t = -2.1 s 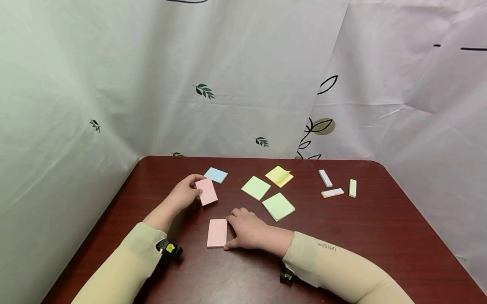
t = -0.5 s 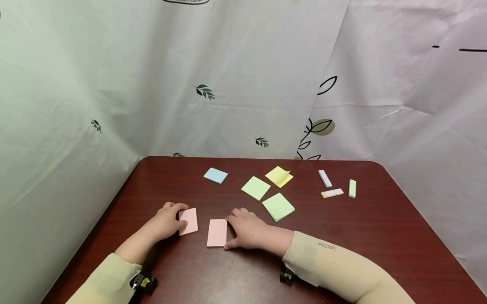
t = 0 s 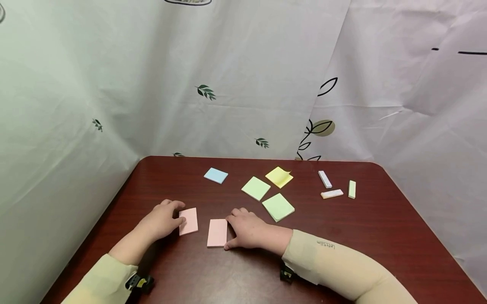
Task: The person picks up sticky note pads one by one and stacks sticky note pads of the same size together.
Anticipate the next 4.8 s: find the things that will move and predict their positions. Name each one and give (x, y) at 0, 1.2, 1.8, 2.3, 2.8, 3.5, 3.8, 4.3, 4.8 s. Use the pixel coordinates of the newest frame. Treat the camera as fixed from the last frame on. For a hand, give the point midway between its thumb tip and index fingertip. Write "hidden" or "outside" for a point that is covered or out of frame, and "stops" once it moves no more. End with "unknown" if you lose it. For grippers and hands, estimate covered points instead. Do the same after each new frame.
left hand: (179, 216) (185, 230) (185, 230) (185, 230) (185, 223) (180, 218) (181, 219) (180, 218) (177, 212)

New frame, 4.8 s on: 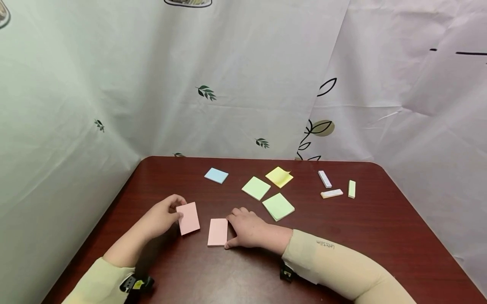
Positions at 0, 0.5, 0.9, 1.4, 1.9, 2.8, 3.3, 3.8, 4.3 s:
pink sticky note pad: (188, 219) (202, 220) (213, 230) (214, 230) stops
left hand: (178, 212) (193, 212) (205, 222) (206, 223) (208, 226) (211, 227) stops

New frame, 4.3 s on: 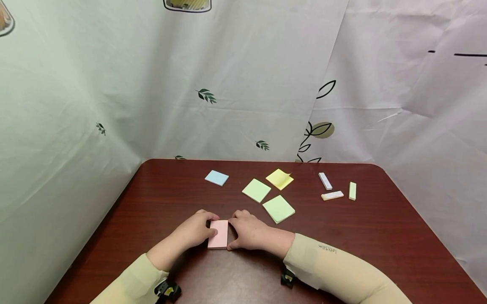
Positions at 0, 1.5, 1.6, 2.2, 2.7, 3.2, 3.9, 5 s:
left hand: (213, 230) (210, 228) (210, 227) (210, 200) (205, 178) (210, 180) (206, 177) (204, 174)

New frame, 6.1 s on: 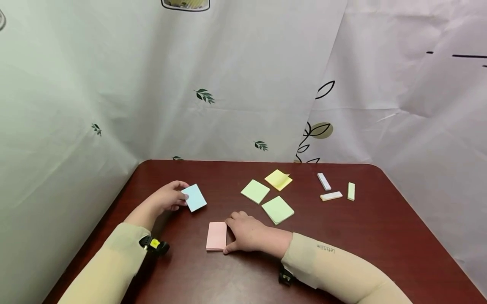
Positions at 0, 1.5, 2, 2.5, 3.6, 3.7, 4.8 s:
blue sticky note pad: (194, 198) (190, 230) stops
left hand: (183, 194) (181, 223) (186, 224) (188, 239) (187, 237) (187, 237) (185, 229)

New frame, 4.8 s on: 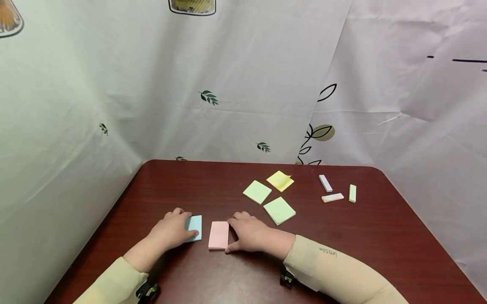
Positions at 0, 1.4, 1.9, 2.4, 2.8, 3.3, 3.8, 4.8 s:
blue sticky note pad: (193, 229) (209, 229) (215, 233) (215, 233) (217, 234) stops
left hand: (188, 227) (199, 220) (207, 225) (208, 227) (210, 228) (211, 229) (212, 229) (216, 215)
right hand: (222, 240) (222, 240) (222, 240) (224, 237) (224, 238) (224, 238) (225, 240) (239, 220)

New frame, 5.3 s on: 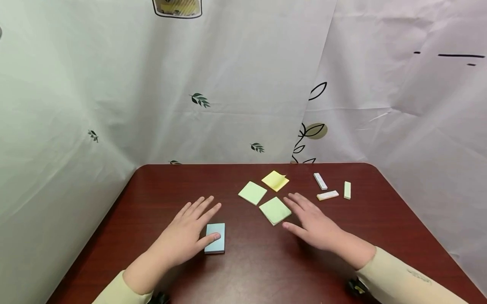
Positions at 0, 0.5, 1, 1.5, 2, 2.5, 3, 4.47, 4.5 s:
green square sticky note pad: (275, 210) (275, 210) (275, 210) (275, 211) (275, 211) (276, 216) (276, 226) (272, 234) (272, 235)

